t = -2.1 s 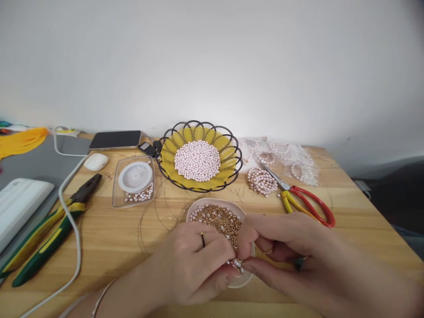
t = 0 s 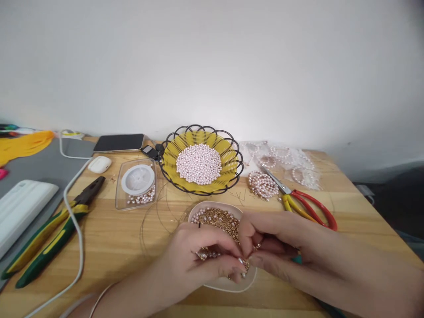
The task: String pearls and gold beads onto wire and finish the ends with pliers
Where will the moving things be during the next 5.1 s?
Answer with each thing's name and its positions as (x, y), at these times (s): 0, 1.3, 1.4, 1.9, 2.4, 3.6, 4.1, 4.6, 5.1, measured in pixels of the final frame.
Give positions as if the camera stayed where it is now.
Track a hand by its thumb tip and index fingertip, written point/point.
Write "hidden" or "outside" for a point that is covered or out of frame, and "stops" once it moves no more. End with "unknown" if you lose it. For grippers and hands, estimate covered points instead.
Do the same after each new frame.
pearl and gold bead strand: (216, 255) (220, 257) (221, 258) (219, 258) (221, 263) (222, 268) (222, 268) stops
left hand: (248, 261)/(245, 274) (261, 274)/(242, 272) (261, 276)/(242, 274) (258, 273)/(240, 273) (262, 281)/(241, 282) (262, 287)/(243, 292) (263, 286)/(245, 294) (263, 287)/(244, 294) (263, 291)/(243, 292)
right hand: (247, 257)/(250, 267) (246, 261)/(251, 276) (246, 263)/(253, 278) (247, 264)/(251, 275) (248, 275)/(254, 276) (247, 274)/(251, 276) (245, 275)/(250, 276) (246, 280)/(248, 274) (249, 278)/(252, 276)

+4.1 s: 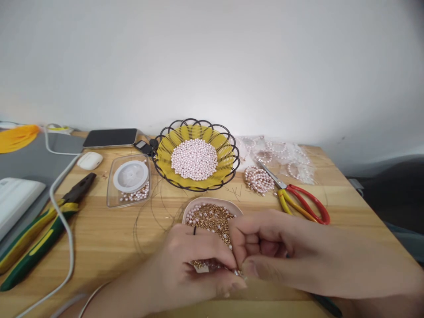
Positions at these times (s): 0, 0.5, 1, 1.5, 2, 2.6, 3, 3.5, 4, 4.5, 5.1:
pearl and gold bead strand: (216, 266) (220, 267) (219, 267) (218, 267) (218, 266) (219, 262) (218, 264) (218, 263) (217, 263) (214, 254) (242, 290)
left hand: (258, 283)/(239, 290) (257, 284)/(238, 290) (257, 288)/(238, 289) (257, 285)/(233, 286) (256, 283)/(234, 283) (257, 279)/(229, 267) (258, 284)/(230, 270) (258, 280)/(228, 269) (257, 281)/(231, 269) (242, 268)/(231, 246) outside/(273, 251)
right hand: (240, 272)/(245, 273) (241, 277)/(242, 270) (244, 275)/(246, 273) (240, 269)/(245, 269) (240, 266)/(244, 271) (236, 258)/(245, 268) (237, 257)/(247, 274) (237, 257)/(248, 270) (236, 254)/(251, 270) (244, 250)/(245, 266) (287, 230)/(274, 207)

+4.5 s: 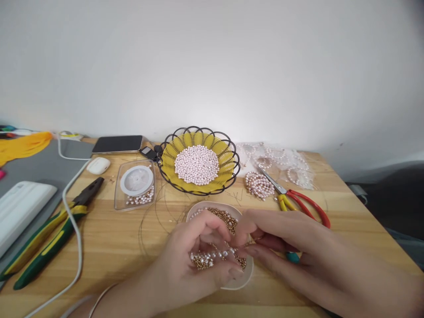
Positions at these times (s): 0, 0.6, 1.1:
pearl and gold bead strand: (217, 254) (242, 279) hidden
left hand: (243, 268)/(232, 247) (246, 316)/(268, 246) unknown
right hand: (245, 251)/(246, 266) (288, 235)/(274, 212) unknown

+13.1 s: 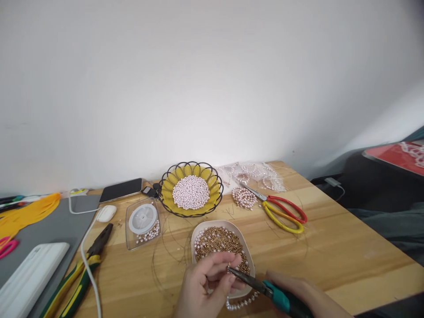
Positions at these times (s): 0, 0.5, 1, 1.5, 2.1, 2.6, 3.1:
pearl and gold bead strand: (233, 306) (237, 308) (234, 307) (238, 302) (261, 283) (286, 291) (258, 260)
teal-handled needle-nose pliers: hidden hidden hidden (277, 244) (286, 247) stops
left hand: (233, 273)/(233, 258) (237, 275)/(237, 262) (232, 266)/(227, 252) (241, 260)/(230, 245) (265, 241)/(251, 229) (312, 255)/(294, 241) (215, 230)/(209, 222)

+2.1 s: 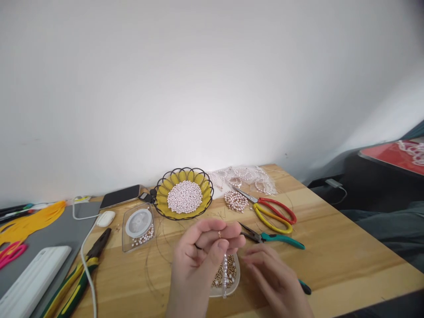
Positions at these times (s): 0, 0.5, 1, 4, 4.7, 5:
pearl and gold bead strand: (225, 272) (261, 287) (237, 258) (214, 251) stops
left hand: (228, 235)/(224, 227) (272, 248)/(265, 239) (195, 229)/(192, 223) outside (210, 310)/(209, 315) (177, 266)/(181, 256)
right hand: (248, 262)/(243, 268) (246, 286)/(237, 286) (281, 259)/(271, 264) (245, 310)/outside (237, 287)/(238, 302) (255, 256)/(249, 245)

